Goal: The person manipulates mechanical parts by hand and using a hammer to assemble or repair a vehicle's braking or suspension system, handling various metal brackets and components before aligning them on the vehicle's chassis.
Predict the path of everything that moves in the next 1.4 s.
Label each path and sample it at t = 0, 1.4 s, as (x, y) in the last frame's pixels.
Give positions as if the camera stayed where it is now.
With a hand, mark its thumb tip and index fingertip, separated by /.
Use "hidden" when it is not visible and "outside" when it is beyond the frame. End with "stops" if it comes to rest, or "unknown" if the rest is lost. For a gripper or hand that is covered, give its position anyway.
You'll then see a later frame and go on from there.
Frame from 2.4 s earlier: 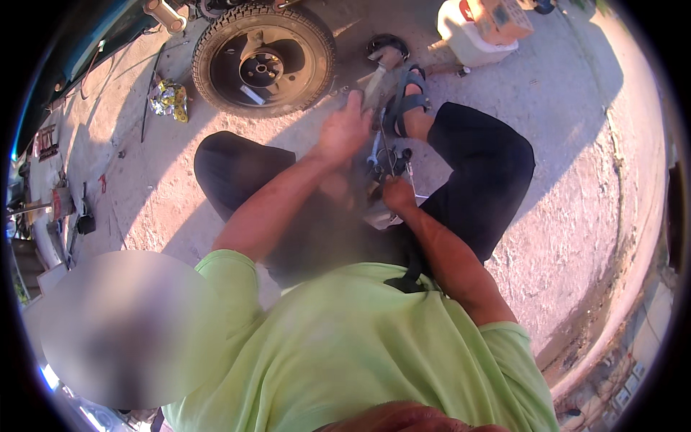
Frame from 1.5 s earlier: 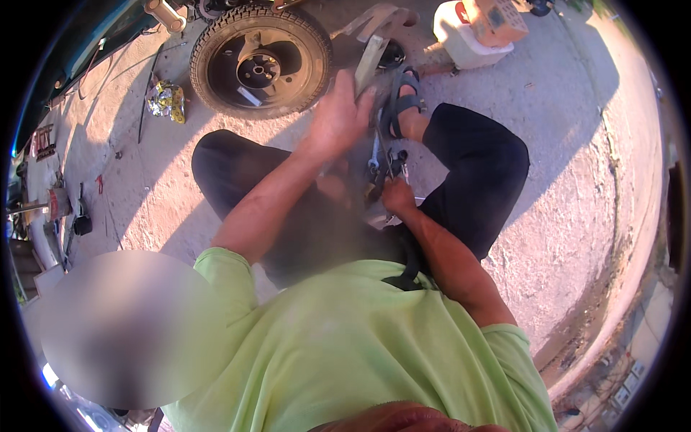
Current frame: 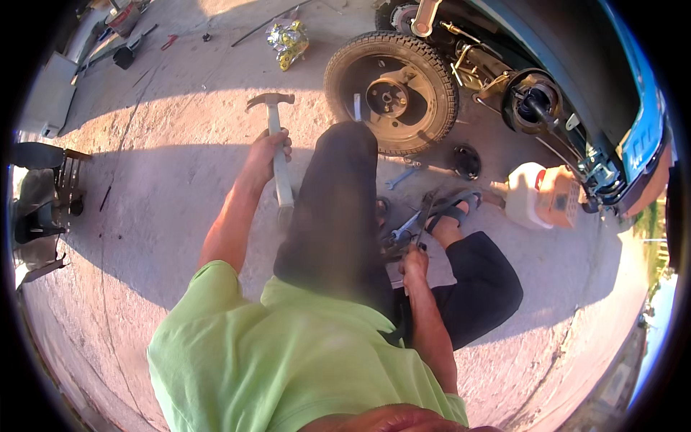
claw hammer: (278, 146) (278, 206)
left hand: (287, 132)/(289, 134) (283, 227)/(275, 224)
right hand: (412, 243)/(407, 249) (439, 216)/(439, 217)

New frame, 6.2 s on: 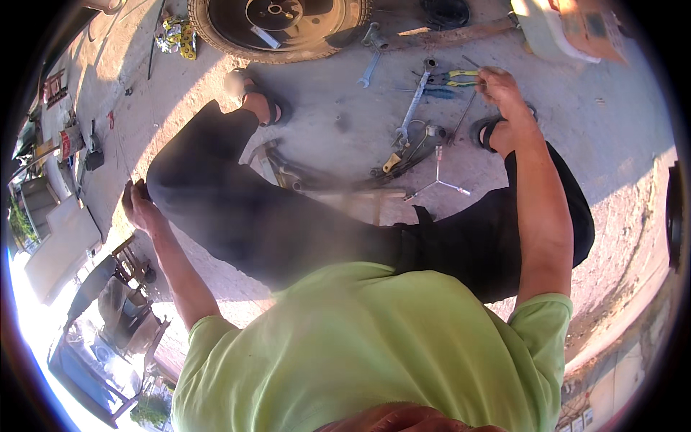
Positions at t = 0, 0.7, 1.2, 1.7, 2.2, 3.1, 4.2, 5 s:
rusty leaf spring: (453, 36) (453, 36) (453, 36) (453, 36) (453, 36) (460, 37) (478, 48) (475, 45)
left hand: (134, 185)/(132, 177) (337, 110)/(328, 109) (342, 123)/(327, 119) (365, 114)/(362, 117) (402, 77)/(397, 73) (402, 55)/(388, 50) (457, 92)/(451, 95) (416, 37)/(404, 28)
right hand: (480, 70)/(476, 73) (468, 108)/(469, 87) (500, 114)/(498, 89) (529, 132)/(527, 104) (536, 147)/(538, 115) (532, 170)/(533, 129) (528, 179)/(532, 133) (529, 179)/(529, 138)

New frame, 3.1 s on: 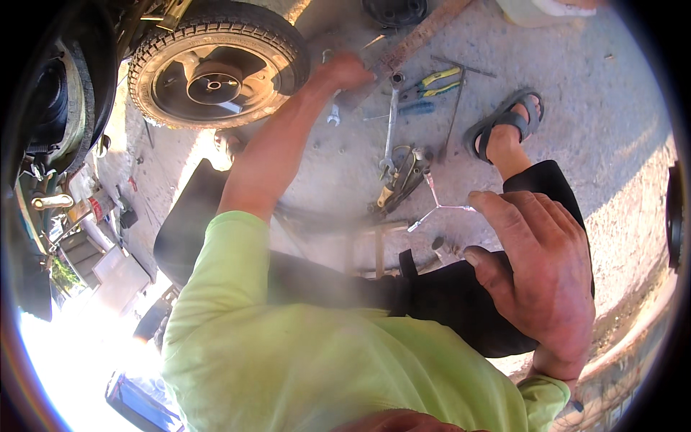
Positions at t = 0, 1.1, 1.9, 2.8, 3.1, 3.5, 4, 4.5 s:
rusty leaf spring: (413, 43) (435, 53) (428, 54) stops
worn grey metal bushing: hidden hidden hidden hidden hidden hidden (397, 122) (336, 184)
left hand: (369, 75)/(356, 72) (438, 105)/(437, 106) (384, 46)/(370, 38) (409, 41)/(405, 27) (403, 42)/(400, 27) (377, 10)/outside (399, 105)/(405, 87) (333, 227)/(289, 194)
right hand: (488, 255)/(488, 200) (477, 271)/(480, 213) (479, 271)/(481, 215) (485, 273)/(484, 216) (485, 272)/(485, 214) (490, 274)/(489, 215) (472, 194)/(481, 150) (339, 130)/(315, 138)

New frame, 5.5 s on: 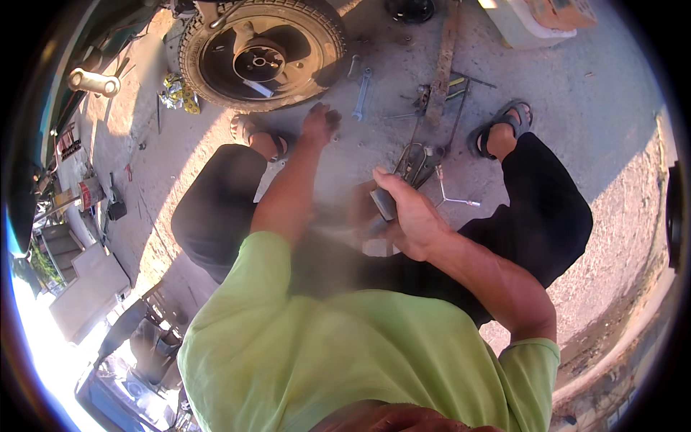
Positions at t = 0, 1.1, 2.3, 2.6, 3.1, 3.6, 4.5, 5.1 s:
blue-grey metal bushing: hidden hidden (373, 112) (376, 108) (378, 110) (382, 113) (383, 113) (387, 118)
worn grey metal bushing: (383, 203) (446, 176) (403, 105) (397, 103) (398, 105) (400, 108) (404, 110) (406, 117)
worn grey metal bushing: (374, 228) (427, 191) (415, 141) (412, 139) (413, 143) (414, 147) (421, 148) (415, 148)
left hand: (325, 106)/(326, 105) (344, 88)/(344, 91) (366, 128)/(374, 87) (371, 120)/(373, 84) (374, 116)/(373, 88) (379, 118)/(378, 92) (387, 134)/(381, 94) (389, 120)/(384, 100)
right hand: (380, 168)/(353, 193) (460, 147)/(415, 157) (416, 89)/(397, 82) (406, 88)/(396, 75) (403, 93)/(392, 81) (404, 97)/(393, 85) (409, 106)/(403, 84) (405, 97)/(396, 92)

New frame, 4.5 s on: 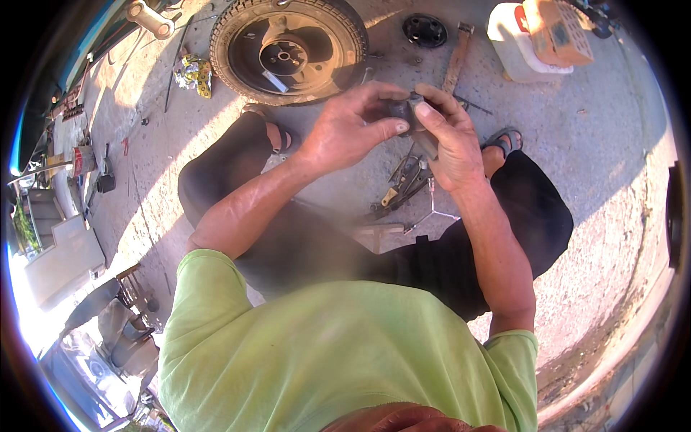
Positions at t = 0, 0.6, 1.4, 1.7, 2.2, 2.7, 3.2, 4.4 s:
rusty leaf spring: (453, 69) (453, 69) (453, 69) (453, 69) (453, 69) (453, 69) (453, 69) (439, 84)
blue-grey metal bushing: (399, 110) (401, 117) (382, 103) (360, 103) (343, 111) (363, 115) (416, 134) hidden
worn grey metal bushing: (417, 110) (416, 118) (418, 123) (410, 138) (408, 150) hidden hidden hidden
worn grey metal bushing: (426, 144) (420, 145) (416, 143) (410, 152) hidden hidden hidden hidden
left hand: (400, 127)/(400, 95) (403, 117)/(399, 102) (379, 102)/(385, 83) (355, 103)/(360, 84) (337, 110)/(337, 96) (358, 111)/(357, 101) (414, 133)/(413, 132) (426, 141)/(428, 140)
right hand: (423, 106)/(418, 90) (419, 100)/(410, 97) (416, 108)/(409, 112) (406, 124)/(404, 128) (403, 138)/(401, 142) (402, 155)/(403, 158) (396, 212)/(393, 201) (451, 137)/(452, 145)

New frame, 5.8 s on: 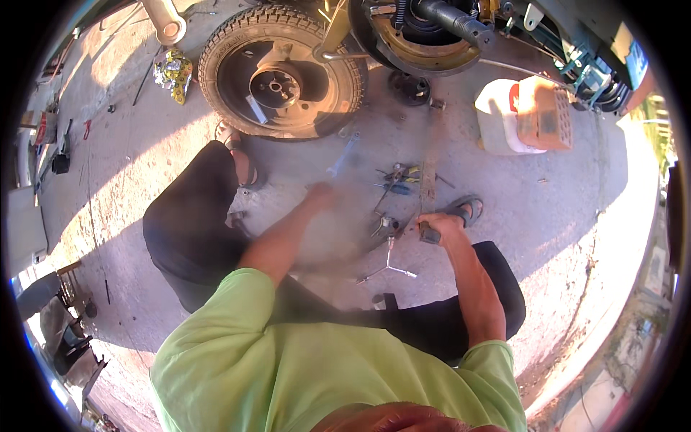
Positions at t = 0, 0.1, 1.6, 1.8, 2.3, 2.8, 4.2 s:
rusty leaf spring: (430, 173) (429, 180) (306, 163) (329, 139) (350, 102) (318, 75) (332, 65)
left hand: (336, 193)/(334, 196) (337, 197)/(333, 197) (230, 92)/(240, 107) (234, 63)/(249, 78) (253, 38)/(275, 47) (262, 27)/(272, 37) (275, 20)/(285, 33)
right hand: (421, 219)/(421, 222) (419, 226)/(418, 231) (444, 260)/(452, 224) (452, 248)/(463, 214) (462, 191)/(462, 162) (437, 138)/(430, 113) (439, 143)/(432, 119)

